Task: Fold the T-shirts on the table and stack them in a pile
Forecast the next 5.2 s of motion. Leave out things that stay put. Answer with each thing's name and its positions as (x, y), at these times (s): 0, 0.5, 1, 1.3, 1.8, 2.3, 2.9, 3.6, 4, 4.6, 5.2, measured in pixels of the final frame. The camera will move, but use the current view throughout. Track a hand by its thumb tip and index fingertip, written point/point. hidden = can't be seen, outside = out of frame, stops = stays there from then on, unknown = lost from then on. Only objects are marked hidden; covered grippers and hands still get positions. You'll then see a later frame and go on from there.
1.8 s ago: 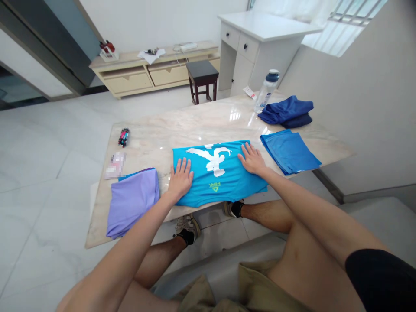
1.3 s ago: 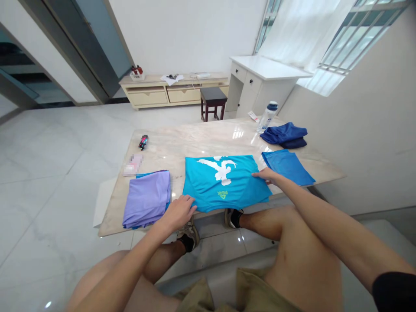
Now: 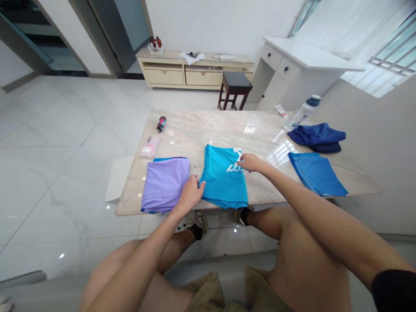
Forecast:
turquoise T-shirt with white print: (224, 177) (224, 177) (210, 169) (185, 188) (177, 197) (164, 176) (190, 198) (163, 191) (166, 189) (165, 181) (167, 182)
right hand: (236, 164)/(239, 163) (233, 168)/(238, 170) (224, 156)/(222, 160) (212, 174)/(214, 157) (234, 190)/(218, 148) (174, 109)/(185, 107) (164, 164)/(171, 160) (178, 161)/(177, 161) (164, 179)/(172, 167) (182, 155)/(182, 145) (254, 153)/(253, 150)

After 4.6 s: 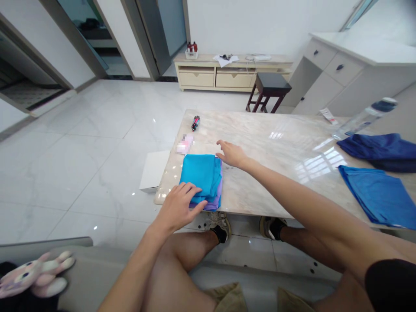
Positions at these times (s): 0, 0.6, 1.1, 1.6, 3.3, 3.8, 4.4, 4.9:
blue Yantai Marathon T-shirt: (380, 196) (380, 196) (393, 194) (377, 192) (310, 168) (331, 183) (299, 194) (288, 190)
left hand: (200, 196)/(201, 191) (213, 185)/(213, 171) (226, 173)/(222, 168) (291, 178)/(286, 178) (267, 150)/(256, 145) (265, 182)/(264, 173) (259, 198)/(259, 196) (238, 179)/(232, 171)
right hand: (217, 153)/(217, 144) (299, 160)/(296, 157) (353, 176)/(347, 171) (356, 194)/(364, 189) (415, 104)/(395, 119) outside (346, 172)/(347, 169) (263, 175)/(264, 171)

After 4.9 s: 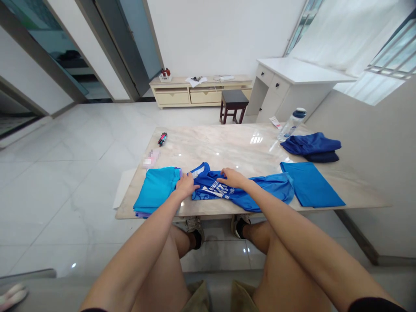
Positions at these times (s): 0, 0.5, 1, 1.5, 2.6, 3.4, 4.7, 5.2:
blue Yantai Marathon T-shirt: (239, 190) (236, 186) (235, 185) (233, 178) (243, 181) (237, 185) (235, 189) (235, 192)
left hand: (198, 186)/(193, 179) (200, 185)/(201, 172) (202, 192)/(196, 188) (175, 164)/(173, 160) (237, 194)/(242, 194) (220, 183)/(217, 172) (203, 171)/(198, 167) (196, 177)/(195, 179)
right hand: (218, 180)/(220, 176) (250, 151)/(247, 150) (236, 176)/(232, 171) (253, 182)/(253, 176) (261, 178)/(258, 172) (265, 176)/(265, 168) (263, 177)/(262, 174) (265, 185)/(265, 185)

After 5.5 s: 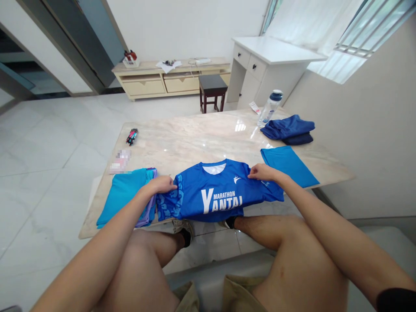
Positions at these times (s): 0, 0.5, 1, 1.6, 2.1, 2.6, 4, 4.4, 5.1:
blue Yantai Marathon T-shirt: (220, 193) (219, 194) (220, 193) (216, 185) (208, 171) (207, 173) (210, 180) stops
left hand: (175, 188)/(169, 191) (181, 184)/(174, 184) (177, 181)/(173, 183) (166, 163)/(165, 163) (162, 135)/(158, 130) (179, 191)/(181, 177) (176, 199)/(170, 199) (158, 165)/(156, 165) (156, 160)/(154, 161)
right hand: (247, 178)/(251, 178) (251, 170)/(252, 171) (256, 166)/(257, 167) (249, 152)/(251, 152) (245, 124)/(244, 120) (239, 177)/(236, 169) (248, 185)/(253, 186) (236, 167)/(240, 170) (227, 168)/(227, 170)

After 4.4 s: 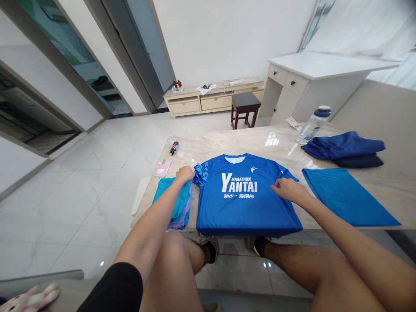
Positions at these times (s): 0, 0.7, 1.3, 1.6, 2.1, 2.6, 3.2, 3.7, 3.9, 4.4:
left hand: (194, 173)/(192, 173) (193, 169)/(192, 170) (207, 170)/(208, 166) (220, 165)/(220, 163) (214, 175)/(217, 174) (224, 185)/(223, 176) stops
right hand: (273, 186)/(276, 189) (261, 185)/(261, 187) (275, 185)/(273, 188) (285, 184)/(281, 187) (288, 181)/(287, 184) (283, 179)/(289, 174) (290, 190)/(300, 183) (292, 184)/(291, 181) (294, 179)/(296, 181) (302, 162)/(302, 166)

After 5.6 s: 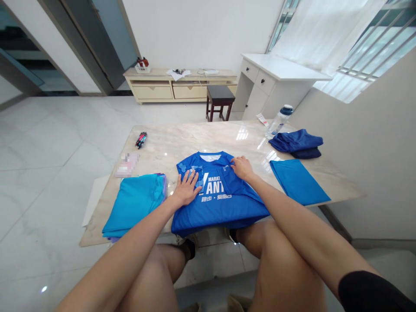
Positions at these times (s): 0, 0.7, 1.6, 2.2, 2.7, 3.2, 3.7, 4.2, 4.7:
blue Yantai Marathon T-shirt: (216, 192) (218, 192) (215, 189) (221, 183) (223, 198) (221, 197) (218, 197) stops
left hand: (200, 186)/(198, 174) (186, 169)/(187, 164) (181, 158)/(183, 156) (178, 163)/(182, 164) (188, 194)/(184, 191) (185, 178)/(180, 179) (191, 181)/(185, 177) (184, 184)/(179, 179) (207, 182)/(204, 178)
right hand: (231, 165)/(230, 163) (237, 160)/(238, 154) (237, 149)/(236, 146) (264, 146)/(259, 143) (262, 188)/(261, 187) (247, 178)/(250, 181) (244, 170)/(250, 173) (253, 161)/(254, 159) (246, 175)/(253, 178)

